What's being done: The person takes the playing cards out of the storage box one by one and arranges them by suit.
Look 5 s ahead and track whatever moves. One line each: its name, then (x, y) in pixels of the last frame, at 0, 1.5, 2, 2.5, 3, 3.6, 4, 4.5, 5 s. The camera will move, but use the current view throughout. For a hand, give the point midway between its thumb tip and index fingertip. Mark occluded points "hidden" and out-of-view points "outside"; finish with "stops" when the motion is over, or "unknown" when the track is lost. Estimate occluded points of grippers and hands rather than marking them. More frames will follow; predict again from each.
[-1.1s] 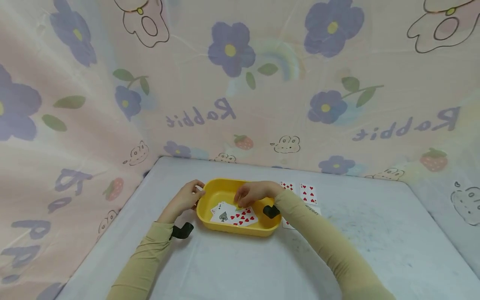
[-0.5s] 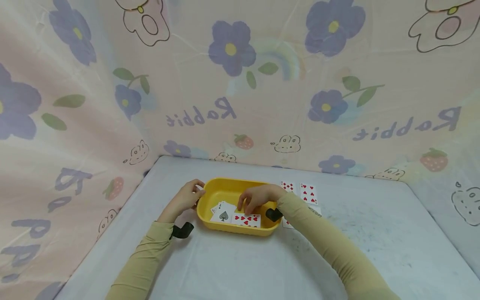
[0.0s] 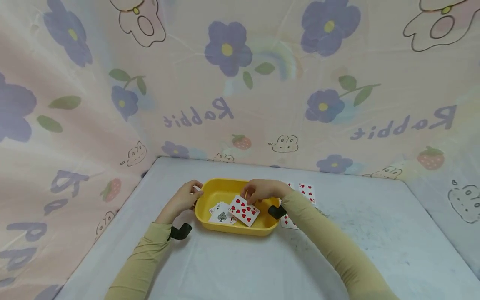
ten of hearts card: (244, 211) (323, 234) (325, 245) (320, 247) (320, 244) (321, 250) stops
right hand: (247, 204) (331, 227) (333, 238) (329, 241) (330, 242) (332, 247) (332, 246) (308, 211) (249, 191)

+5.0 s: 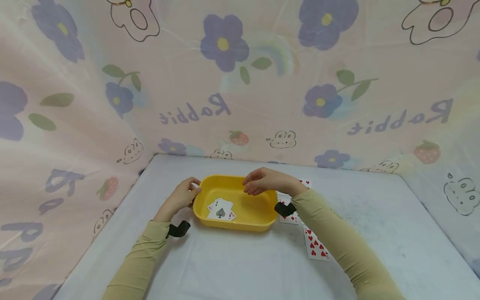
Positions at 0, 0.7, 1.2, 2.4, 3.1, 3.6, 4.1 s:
ace of spades card: (221, 212) (221, 212) (223, 211) (237, 193) (271, 174) (309, 172) (326, 182)
right hand: (247, 187) (224, 192) (224, 197) (246, 184) (286, 176) (319, 183) (334, 191)

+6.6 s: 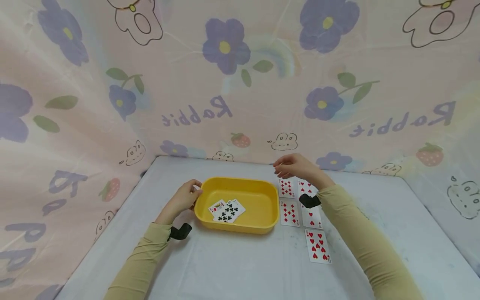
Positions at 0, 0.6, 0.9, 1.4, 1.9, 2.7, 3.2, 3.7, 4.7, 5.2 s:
ten of clubs card: (229, 212) (229, 212) (229, 212) (232, 214) (236, 215) (242, 197) (268, 190) (314, 180) (349, 196) (348, 196)
right hand: (278, 169) (234, 189) (232, 196) (236, 202) (242, 207) (254, 194) (282, 190) (329, 186) (363, 202) unknown

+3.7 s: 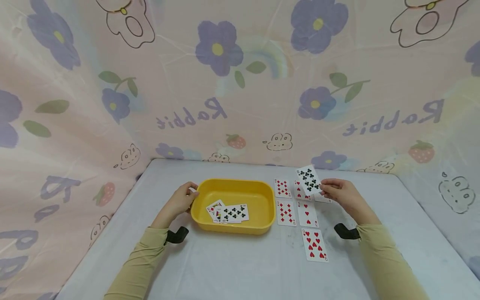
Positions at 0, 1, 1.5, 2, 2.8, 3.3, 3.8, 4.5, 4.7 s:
ten of clubs card: (309, 179) (344, 194) stops
nine of clubs card: (235, 213) (235, 213) (235, 213) (235, 213) (235, 213) (235, 213) (234, 215) (227, 218) (225, 216)
right hand: (324, 185) (358, 200) unknown

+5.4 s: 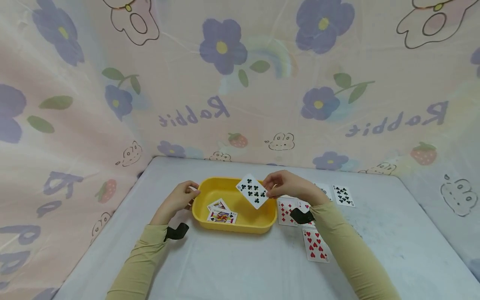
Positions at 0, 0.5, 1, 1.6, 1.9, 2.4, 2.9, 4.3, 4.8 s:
nine of clubs card: (253, 191) (300, 199) (330, 212) (353, 220) (353, 220) (352, 220) (350, 220) stops
right hand: (267, 193) (313, 205) (344, 220) (367, 229) (367, 230) (369, 229) (358, 212) (231, 199) (227, 206)

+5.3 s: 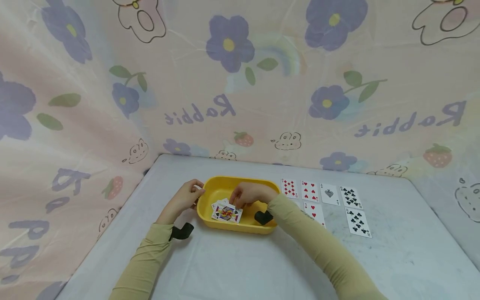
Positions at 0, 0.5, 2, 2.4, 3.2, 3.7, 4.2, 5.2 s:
jack of spades card: (227, 214) (246, 193) (339, 216) (341, 214) (341, 221) stops
right hand: (235, 208) (257, 192) (350, 223) (353, 221) (354, 227) (353, 228) (349, 229) (297, 191)

